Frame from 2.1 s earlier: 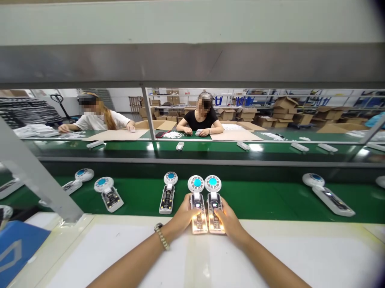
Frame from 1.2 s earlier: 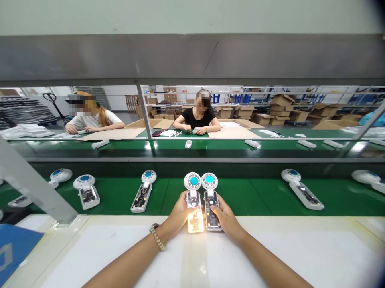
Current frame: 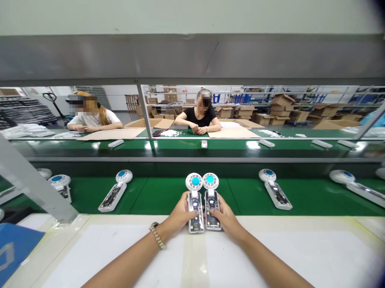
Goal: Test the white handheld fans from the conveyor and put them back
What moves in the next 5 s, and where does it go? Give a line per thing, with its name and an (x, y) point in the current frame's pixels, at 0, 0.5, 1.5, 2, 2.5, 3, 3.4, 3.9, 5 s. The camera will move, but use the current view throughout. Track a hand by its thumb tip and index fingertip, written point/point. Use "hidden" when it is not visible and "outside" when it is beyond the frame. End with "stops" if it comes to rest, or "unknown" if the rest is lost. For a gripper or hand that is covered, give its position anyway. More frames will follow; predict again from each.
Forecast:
white handheld fan: (196, 203) (194, 204) (178, 193) (135, 195) stops
white handheld fan: (212, 202) (212, 202) (154, 184) stops
white handheld fan: (276, 190) (276, 190) (276, 190) (221, 185) (184, 218) (188, 215) (190, 215) (192, 215) (194, 215)
left hand: (202, 212)/(197, 195) (203, 213)/(196, 195) (187, 193)/(179, 180) (190, 205)/(195, 188) (189, 204)/(195, 186) (191, 205)/(195, 185) stops
right hand: (209, 207)/(210, 192) (209, 208)/(209, 193) (216, 187)/(218, 177) (221, 193)/(228, 188) (198, 216)/(194, 213) (198, 214)/(194, 211) (198, 215)/(194, 210) (197, 219)/(193, 209) (197, 220)/(194, 208)

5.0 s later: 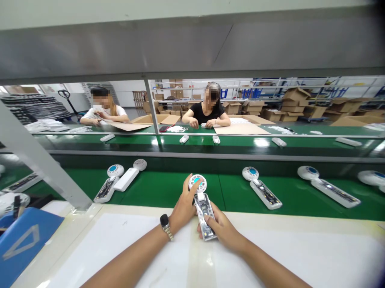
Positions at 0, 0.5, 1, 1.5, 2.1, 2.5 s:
white handheld fan: (203, 208) (207, 185) (172, 182) stops
white handheld fan: (262, 188) (262, 188) (262, 188) (213, 189) (205, 213) (205, 212)
right hand: (204, 213)/(200, 203) (210, 197)/(209, 183) (244, 186)/(244, 181) (213, 204)/(215, 193) (205, 214)/(201, 206) (207, 213)/(201, 205)

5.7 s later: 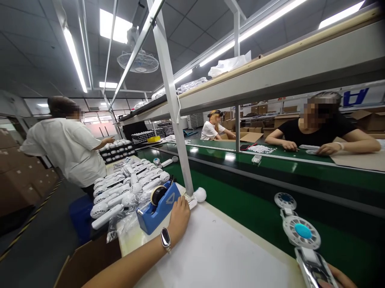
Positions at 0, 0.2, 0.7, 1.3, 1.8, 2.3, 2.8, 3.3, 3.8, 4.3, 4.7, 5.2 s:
white handheld fan: (194, 200) (194, 202) (213, 167) stops
white handheld fan: hidden hidden (349, 275) outside outside stops
white handheld fan: (288, 209) (288, 209) (288, 209) (263, 196) (255, 198) (268, 215) (278, 217) (282, 215) (281, 216) (282, 217) stops
white handheld fan: hidden hidden hidden hidden (315, 216) (303, 220) (313, 221) (317, 221) (316, 222) (328, 221) stops
left hand: (184, 209)/(190, 201) (186, 214)/(191, 201) (240, 189)/(239, 178) (261, 202)/(252, 198) (260, 208)/(256, 205) (271, 229)/(268, 213) (275, 230)/(270, 216) (277, 229)/(272, 215) (276, 230)/(270, 214) (274, 226)/(275, 218) (278, 234)/(278, 219) (278, 232)/(277, 218)

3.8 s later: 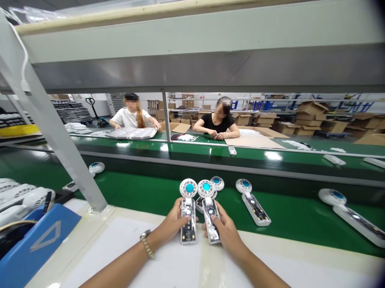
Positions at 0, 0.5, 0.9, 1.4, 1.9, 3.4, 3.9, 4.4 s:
white handheld fan: (188, 211) (188, 215) (191, 215) (192, 213) (192, 213) (191, 217) (187, 197) (187, 197)
white handheld fan: (210, 211) (215, 214) (214, 213) (214, 213) (214, 213) (213, 217) (204, 199) (204, 199)
white handheld fan: (253, 202) (253, 202) (253, 202) (253, 202) (253, 202) (253, 202) (253, 202) (149, 195)
white handheld fan: (352, 214) (352, 214) (352, 214) (352, 214) (352, 214) (352, 214) (352, 214) (241, 210)
left hand: (192, 216)/(189, 201) (191, 214)/(192, 204) (193, 219)/(194, 205) (193, 218)/(194, 204) (194, 222)/(193, 203) (192, 219)/(195, 204) (188, 180)/(182, 179) (168, 182)/(162, 184)
right hand: (210, 213)/(213, 200) (213, 210)/(208, 207) (212, 212)/(210, 203) (212, 211)/(208, 203) (211, 213)/(208, 202) (210, 225)/(209, 207) (224, 179)/(226, 183) (223, 199)/(226, 203)

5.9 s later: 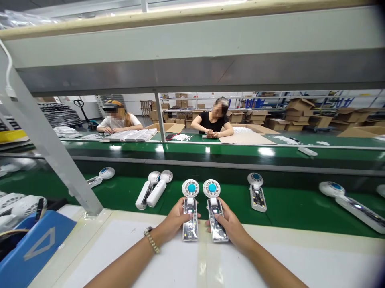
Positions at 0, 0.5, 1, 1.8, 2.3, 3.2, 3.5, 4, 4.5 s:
white handheld fan: (190, 210) (192, 211) (192, 211) (191, 216) (173, 197) (151, 192) stops
white handheld fan: (215, 210) (215, 211) (215, 211) (216, 218) (236, 199) (222, 191) stops
white handheld fan: (257, 192) (257, 192) (257, 192) (257, 192) (257, 192) (199, 188) (210, 202) (208, 215) (207, 214)
white handheld fan: (352, 204) (352, 204) (352, 204) (352, 204) (352, 204) (267, 202) (241, 220) (228, 215) (227, 217)
left hand: (197, 214)/(194, 202) (198, 220)/(195, 204) (199, 221)/(196, 204) (194, 209)/(196, 203) (177, 190)/(167, 184) (200, 192)/(194, 188) (211, 206)/(207, 196) (211, 223)/(208, 206) (212, 221)/(208, 205)
right hand: (214, 212)/(216, 197) (214, 215)/(216, 197) (214, 217)/(216, 198) (218, 214)/(214, 205) (235, 196)/(235, 194) (247, 198)/(248, 198) (226, 215)/(225, 202) (222, 215)/(221, 203) (223, 218)/(220, 203)

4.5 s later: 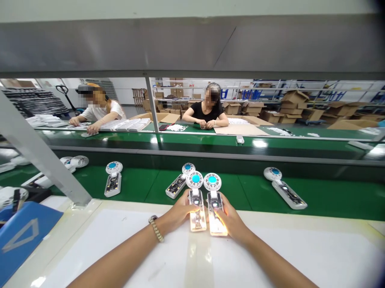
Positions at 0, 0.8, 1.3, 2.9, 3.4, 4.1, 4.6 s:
white handheld fan: (196, 202) (197, 200) (197, 200) (180, 195) (136, 182) stops
white handheld fan: (215, 205) (217, 203) (219, 202) (249, 198) (223, 182) stops
white handheld fan: (284, 188) (284, 188) (284, 188) (284, 188) (284, 188) (192, 185) (190, 210)
white handheld fan: hidden (375, 183) (375, 183) (375, 183) (375, 183) (286, 187) (234, 222)
left hand: (203, 209)/(200, 194) (200, 207)/(199, 192) (202, 212)/(199, 193) (182, 180)/(185, 189) (184, 192)/(182, 181) (198, 185)/(191, 183) (196, 204)/(192, 195)
right hand: (214, 206)/(212, 192) (213, 206)/(212, 191) (215, 211)/(213, 191) (253, 181)/(242, 191) unknown

